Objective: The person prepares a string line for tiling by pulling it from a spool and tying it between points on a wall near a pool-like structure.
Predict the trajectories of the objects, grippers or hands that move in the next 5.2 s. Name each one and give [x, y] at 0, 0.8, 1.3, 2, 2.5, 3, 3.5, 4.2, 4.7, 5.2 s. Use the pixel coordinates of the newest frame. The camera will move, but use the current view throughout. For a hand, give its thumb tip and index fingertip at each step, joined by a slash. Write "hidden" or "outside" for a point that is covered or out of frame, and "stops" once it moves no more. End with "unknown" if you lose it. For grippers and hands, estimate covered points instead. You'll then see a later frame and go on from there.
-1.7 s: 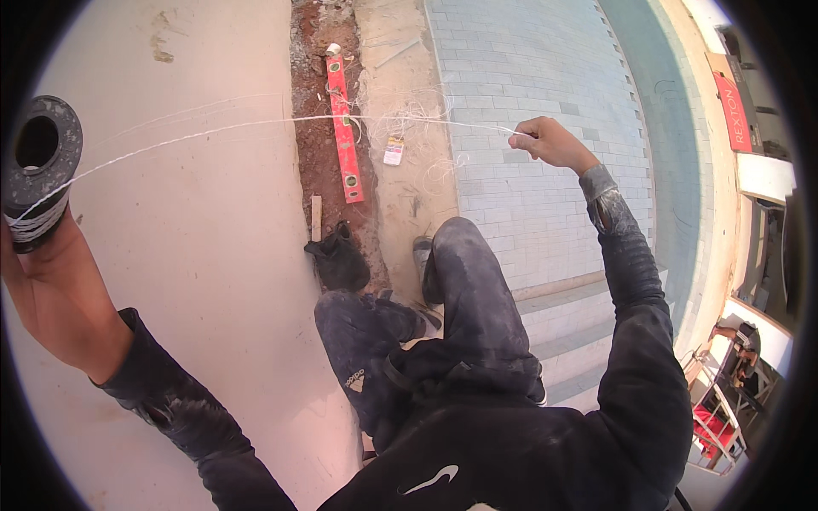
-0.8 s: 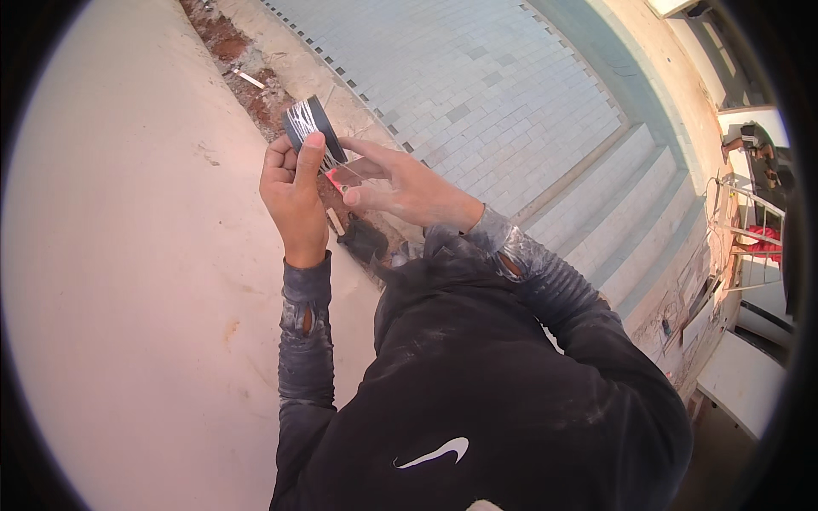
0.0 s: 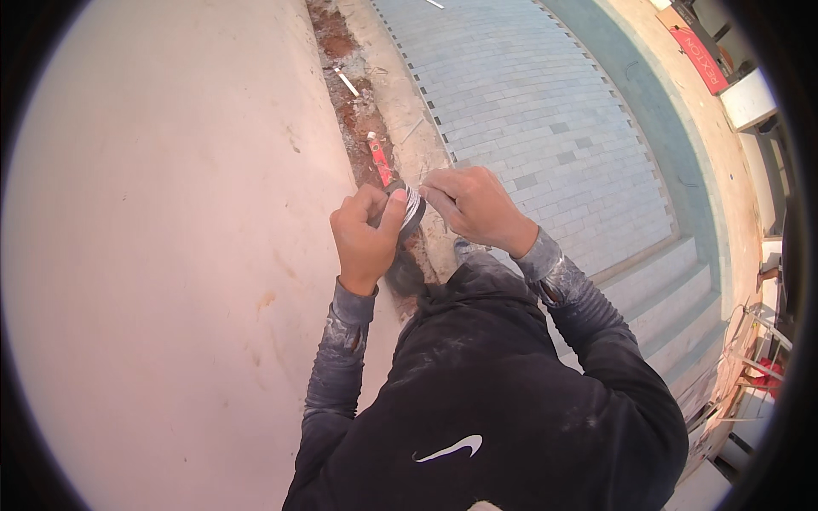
black spool of white string: [406, 211] [398, 140] [366, 147] [376, 176] [377, 162] [369, 161] [354, 159] [334, 175] [386, 202] [345, 156]
loose tangled white string: [422, 190] [421, 142] [395, 132] [394, 147] [408, 184] [365, 203] [372, 190] [395, 128] [411, 94] [384, 185]
left hand: [393, 193]/[386, 211] [394, 123]/[386, 149] [366, 139]/[358, 153] [364, 156]/[364, 176] [337, 139]/[371, 143] [330, 143]/[357, 155] [353, 155]/[350, 169] [366, 202]/[339, 190] [401, 235]/[385, 218] [331, 157]/[349, 152]
right hand: [431, 190]/[435, 190] [429, 144]/[429, 153] [412, 136]/[410, 146] [408, 148]/[414, 151] [395, 192]/[394, 198] [378, 221]/[373, 226] [377, 194]/[380, 202] [471, 98]/[456, 110] [466, 38]/[449, 45] [396, 196]/[396, 203]

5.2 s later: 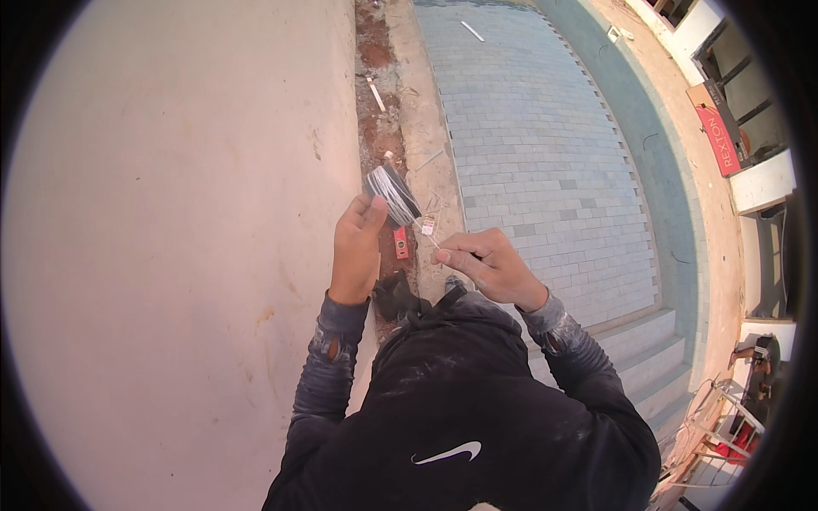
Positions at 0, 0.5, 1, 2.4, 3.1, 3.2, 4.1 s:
black spool of white string: [394, 195] [423, 247] [326, 191] [395, 231] [403, 223] [403, 212] [389, 187]
loose tangled white string: [431, 239] [441, 215] [420, 224] [412, 189] [425, 184] stops
left hand: [381, 195]/[396, 191] [406, 223]/[421, 231] [298, 186]/[316, 174] [391, 215]/[385, 229] [392, 196]/[398, 218] [402, 193]/[391, 213] [406, 183]/[382, 197]
right hand: [444, 257]/[438, 260] [454, 213]/[452, 210] [486, 237]/[483, 255] [426, 189]/[427, 185] [442, 181]/[442, 178] [434, 187]/[441, 184] [436, 190]/[441, 189]

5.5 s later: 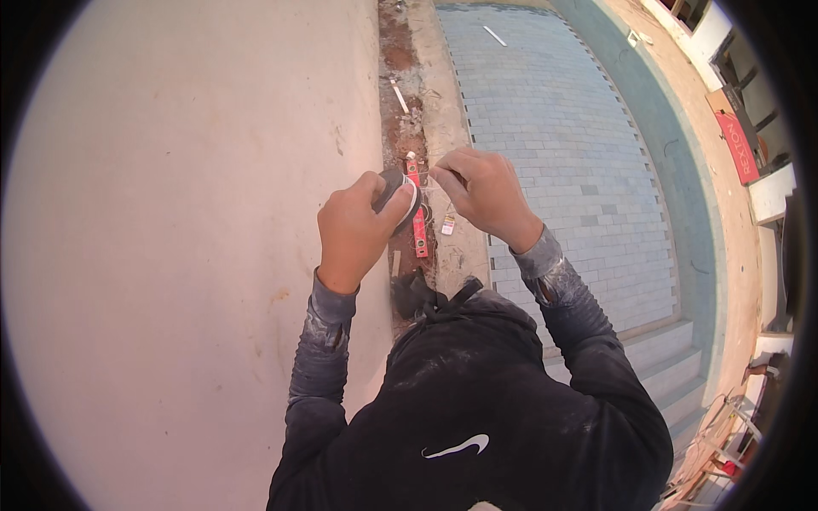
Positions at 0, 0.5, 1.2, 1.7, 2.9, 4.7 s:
black spool of white string: [399, 198] [382, 159] [142, 166] [148, 111] [288, 123] [246, 152]
loose tangled white string: [427, 183] [409, 248] [401, 185] [393, 235] [402, 222] [414, 201]
left hand: [405, 189]/[382, 203] [349, 140]/[376, 153] [83, 159]/[93, 134] [94, 125]/[113, 93] [195, 115]/[246, 100] [125, 159]/[167, 79]
right hand: [441, 172]/[445, 169] [400, 218]/[393, 225] [399, 89]/[386, 102] [376, 134]/[371, 136] [385, 172]/[384, 176] [337, 18]/[341, 33]

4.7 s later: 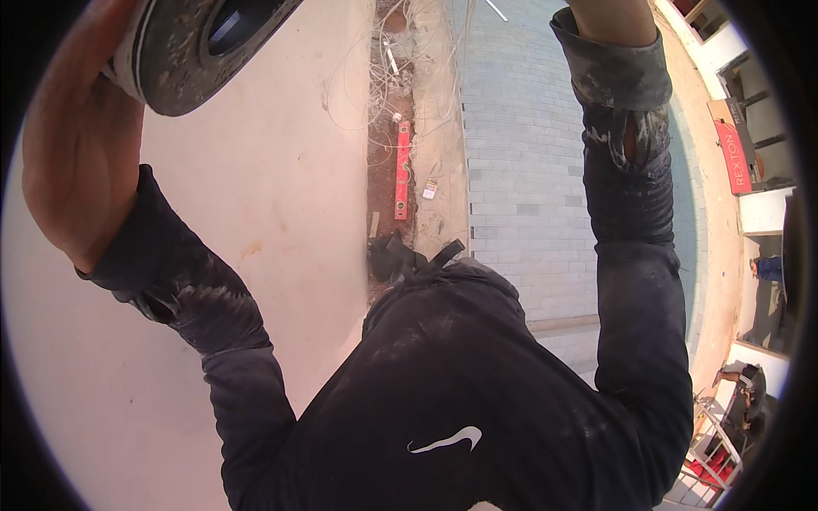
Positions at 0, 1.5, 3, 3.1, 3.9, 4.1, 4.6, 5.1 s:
black spool of white string: [204, 45] [270, 12] [323, 99] [306, 90] [217, 94] [200, 107] [136, 85] [165, 131]
loose tangled white string: [396, 89] [386, 202] [382, 102] [377, 94] [393, 107] [393, 112] [291, 199] [343, 174]
right hand: outside [328, 136]/[329, 158] [378, 110]/[374, 113] [379, 108]/[373, 111] [453, 76]/[452, 98] [462, 76]/[462, 97] [380, 225]/[355, 202] [439, 174]/[441, 183]

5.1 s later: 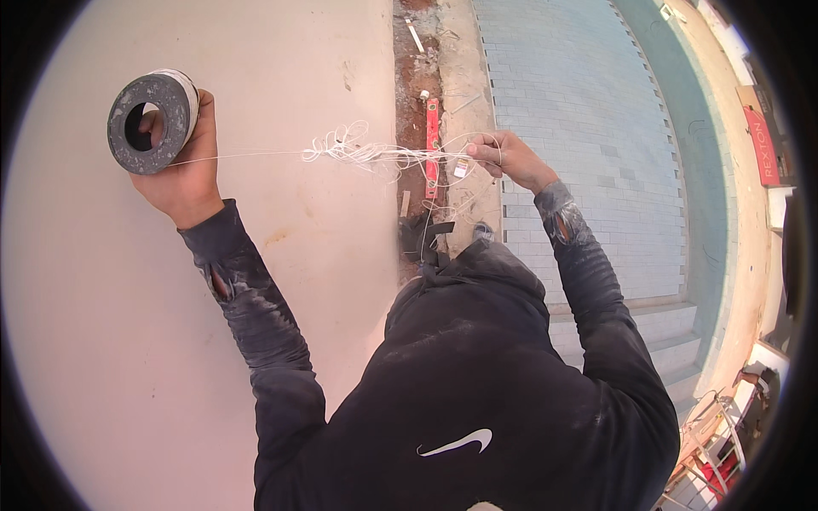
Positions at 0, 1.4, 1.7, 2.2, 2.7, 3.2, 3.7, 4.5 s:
black spool of white string: [153, 121] [405, 155] [411, 151] [404, 155] [413, 163] stops
loose tangled white string: [364, 151] [486, 205] [478, 194] [472, 172] [465, 176] [462, 176] stops
left hand: [131, 128]/[141, 120] [414, 156]/[398, 160] [419, 153]/[403, 155] [409, 156]/[395, 157] [431, 159]/[427, 153] [454, 176]/[453, 173] stops
right hand: [473, 149]/[476, 159] [617, 274]/[618, 274] [619, 254]/[620, 251] [562, 204]/[562, 204] [513, 210]/[517, 197] [473, 176]/[474, 172] [465, 177]/[464, 173] [467, 185]/[468, 182]

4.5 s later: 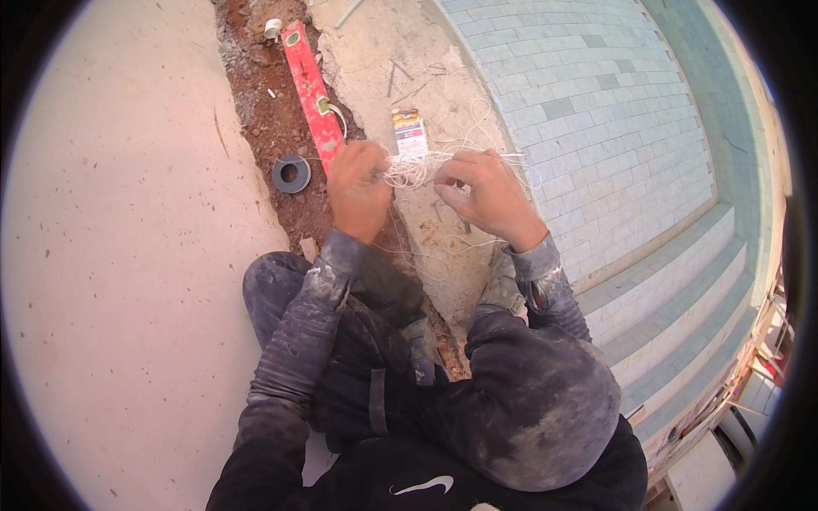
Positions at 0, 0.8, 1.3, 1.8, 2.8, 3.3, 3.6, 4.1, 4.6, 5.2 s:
loose tangled white string: [409, 170] [424, 161] [431, 158] [364, 136] [332, 137] [439, 144] [358, 137] [278, 153] [319, 153] [276, 151]
left hand: [382, 175]/[383, 167] [411, 173]/[409, 164] [412, 176]/[408, 171] [313, 122]/[324, 115] [218, 141]/[225, 139] [208, 161]/[219, 164] [208, 161]/[216, 164] [187, 166]/[196, 169] [198, 161]/[206, 166] [201, 146]/[216, 138]
right hand: [446, 190]/[446, 179] [452, 146]/[447, 145] [451, 125]/[439, 143] [424, 181]/[426, 150] [640, 212]/[635, 215] [787, 223]/[784, 219] [723, 295]/[718, 301] [519, 162]/[518, 145] [513, 155]/[512, 150] [495, 140]/[499, 133]

